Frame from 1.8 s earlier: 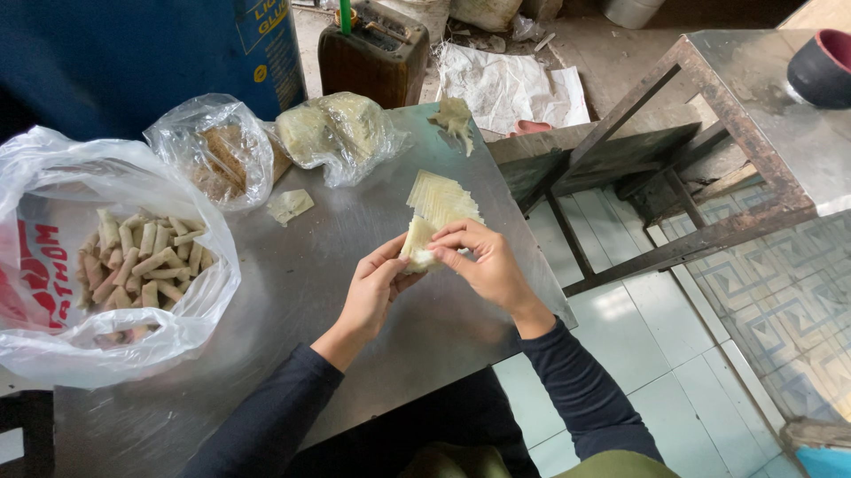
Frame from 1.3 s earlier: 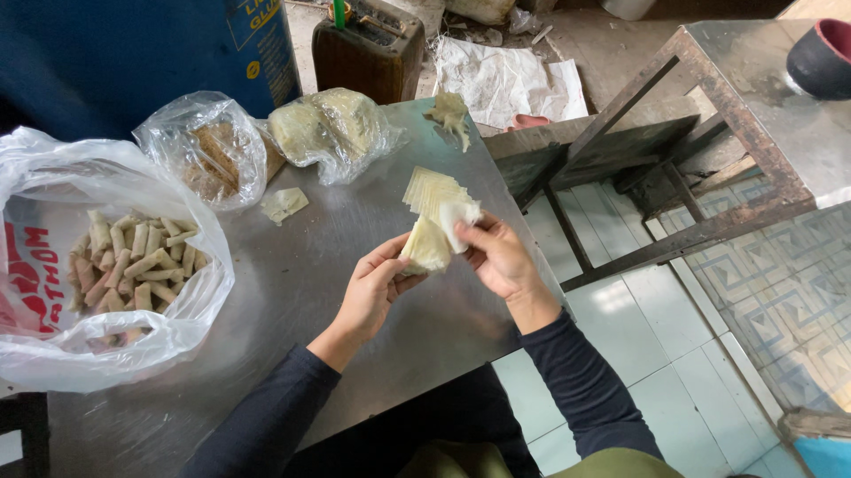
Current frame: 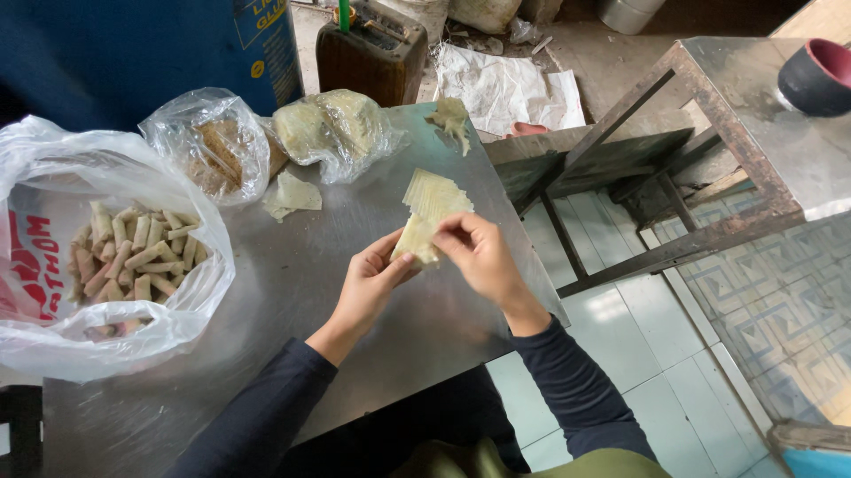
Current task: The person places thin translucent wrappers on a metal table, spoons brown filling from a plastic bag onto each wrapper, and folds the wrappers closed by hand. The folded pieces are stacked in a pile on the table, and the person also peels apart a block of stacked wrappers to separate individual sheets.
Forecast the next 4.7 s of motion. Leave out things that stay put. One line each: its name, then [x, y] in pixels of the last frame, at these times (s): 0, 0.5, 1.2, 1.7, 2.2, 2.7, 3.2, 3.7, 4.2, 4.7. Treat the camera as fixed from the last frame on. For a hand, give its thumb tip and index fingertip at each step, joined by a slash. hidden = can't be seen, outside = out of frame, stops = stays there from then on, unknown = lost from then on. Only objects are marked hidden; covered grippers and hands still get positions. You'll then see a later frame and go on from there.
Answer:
small stack of pale yellow wrappers: [416, 243] [389, 228] [401, 235] [410, 247] [393, 240] [394, 244] [399, 245] [416, 252] [420, 254] [415, 260]
thin translucent wrapper sheet: hidden hidden hidden [425, 251] [485, 205] [462, 249] [465, 248] hidden hidden hidden
left hand: [409, 254]/[414, 227] [374, 237]/[380, 216] [389, 250]/[392, 222] [416, 264]/[412, 231] [391, 247]/[388, 227] [391, 250]/[396, 235] [395, 252]/[400, 236] [421, 279]/[431, 247] [416, 269]/[426, 246] [404, 257]/[416, 249]
right hand: [434, 236]/[434, 230] [488, 226]/[473, 216] [466, 258]/[452, 241] [434, 250]/[427, 246] [499, 205]/[506, 180] [481, 257]/[458, 250] [465, 271]/[457, 251] [425, 271]/[418, 257] [433, 268]/[431, 264] [477, 227]/[476, 218]

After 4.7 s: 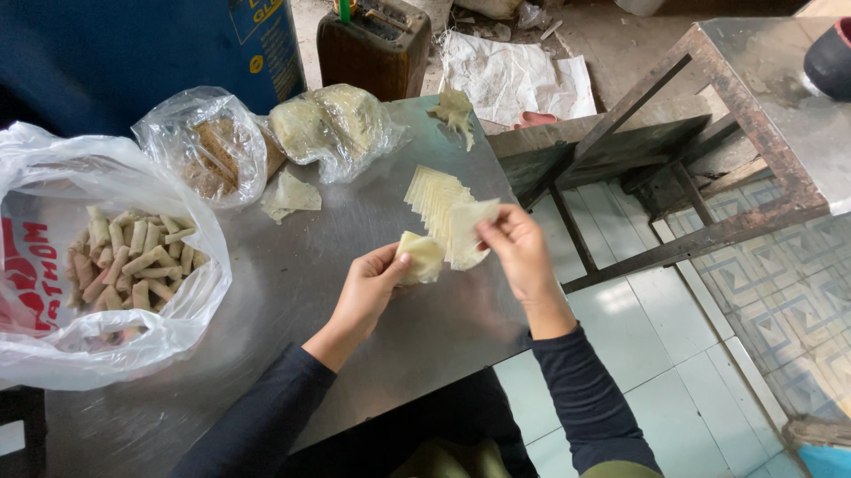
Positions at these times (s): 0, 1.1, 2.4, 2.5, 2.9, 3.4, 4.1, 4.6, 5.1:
thin translucent wrapper sheet: [472, 224] [470, 248] hidden hidden hidden hidden hidden hidden hidden
thin translucent wrapper sheet: hidden hidden hidden hidden hidden hidden [457, 248] [477, 256] [477, 260]
left hand: [407, 255]/[420, 246] [417, 286]/[431, 242] [406, 255]/[417, 240] [405, 256]/[416, 241] [407, 258]/[419, 241] [423, 290]/[434, 247] [422, 275]/[434, 254] [406, 259]/[414, 237] [407, 260]/[415, 238]
right hand: [482, 223]/[480, 214] [466, 273]/[463, 244] [487, 253]/[475, 242] [482, 261]/[467, 249] [481, 269]/[466, 255] [439, 286]/[437, 267] [471, 246]/[467, 244] [484, 267]/[468, 253] [483, 274]/[467, 260]

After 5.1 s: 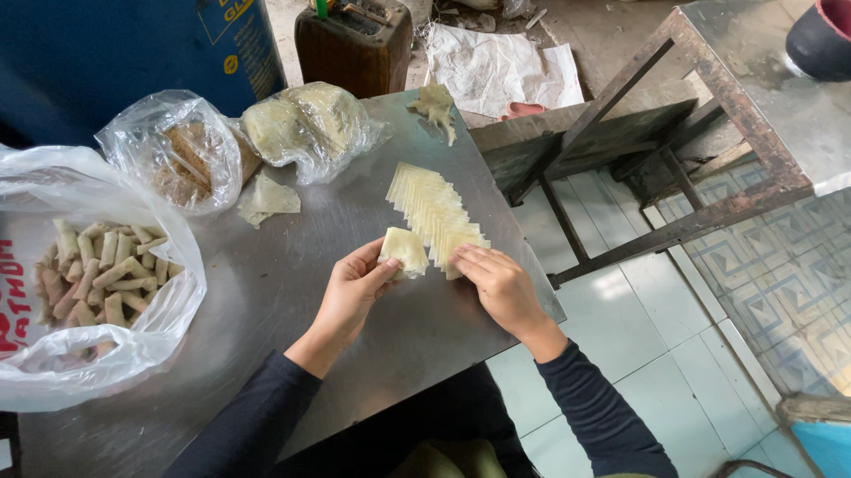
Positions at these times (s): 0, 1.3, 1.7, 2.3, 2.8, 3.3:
small stack of pale yellow wrappers: [403, 252] [408, 255] [410, 255] [422, 266] [418, 265] [413, 254]
thin translucent wrapper sheet: hidden hidden hidden hidden [446, 247] [522, 213]
left hand: [393, 259]/[401, 237] [399, 260]/[408, 240] [400, 260]/[407, 239] [410, 300]/[422, 247] [407, 264]/[417, 246] [399, 260]/[409, 239]
right hand: [471, 270]/[454, 257] [472, 270]/[456, 259] [472, 273]/[459, 264] [426, 292]/[426, 274] [465, 237]/[449, 235] [511, 224]/[508, 214]

